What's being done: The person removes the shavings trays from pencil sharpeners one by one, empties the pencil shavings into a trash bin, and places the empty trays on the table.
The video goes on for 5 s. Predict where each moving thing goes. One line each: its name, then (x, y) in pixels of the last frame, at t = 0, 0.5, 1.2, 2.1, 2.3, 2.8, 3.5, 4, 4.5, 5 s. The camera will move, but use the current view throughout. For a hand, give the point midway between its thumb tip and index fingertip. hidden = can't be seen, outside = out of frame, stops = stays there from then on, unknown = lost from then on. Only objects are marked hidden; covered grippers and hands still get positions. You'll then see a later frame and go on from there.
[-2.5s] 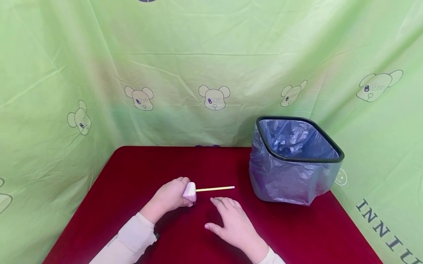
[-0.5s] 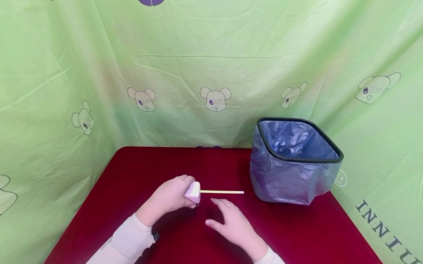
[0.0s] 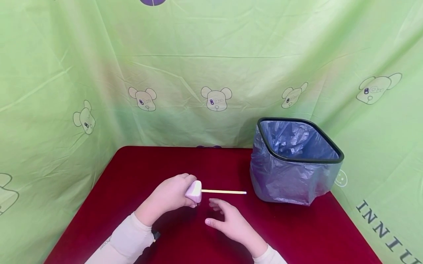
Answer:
pink and white pencil sharpener with yellow pencil: (194, 192) (195, 192) (198, 196) (200, 198) stops
left hand: (199, 196) (201, 197) (204, 201) (207, 204) (206, 205) stops

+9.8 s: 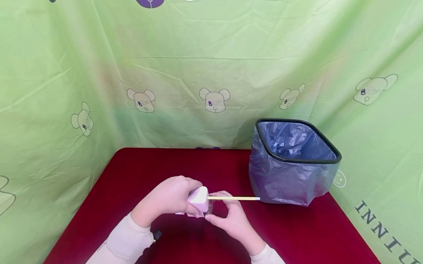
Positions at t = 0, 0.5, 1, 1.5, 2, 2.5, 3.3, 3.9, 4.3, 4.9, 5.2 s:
pink and white pencil sharpener with yellow pencil: (198, 199) (197, 198) (197, 199) (197, 198) (194, 196) (193, 195) (192, 192) (192, 191) stops
left hand: (203, 208) (204, 205) (204, 205) (204, 205) (200, 202) (201, 201) (199, 200) (199, 196) stops
right hand: (210, 208) (211, 207) (211, 208) (212, 208) (216, 206) (218, 206) (221, 206) (222, 206) stops

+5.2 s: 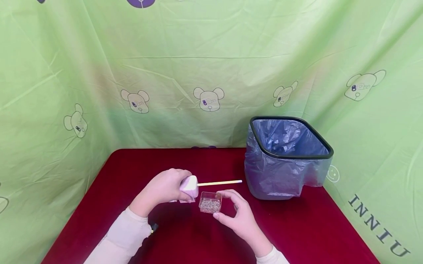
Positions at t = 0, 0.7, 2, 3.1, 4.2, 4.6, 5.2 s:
pink and white pencil sharpener with yellow pencil: (189, 188) (190, 191) (192, 195) stops
clear plastic shavings tray: (210, 203) (211, 202) (212, 202) (213, 201) (214, 200) (215, 199) (218, 196)
left hand: (196, 191) (196, 195) (197, 200) stops
right hand: (220, 205) (221, 205) (222, 204) (222, 203) (224, 202) (224, 201) (227, 198)

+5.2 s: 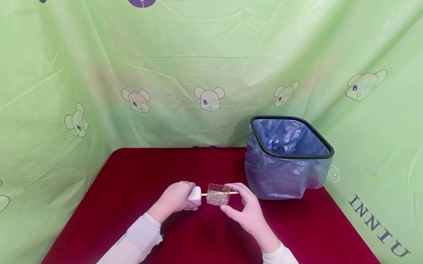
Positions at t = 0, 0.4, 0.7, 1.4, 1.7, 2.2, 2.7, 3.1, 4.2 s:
clear plastic shavings tray: (218, 195) (220, 193) (222, 190) (228, 185) (231, 181) (236, 176) (239, 172) (241, 169) (250, 159)
right hand: (228, 197) (230, 196) (232, 193) (238, 188) (242, 185) (246, 181) (250, 176) (252, 173) (262, 163)

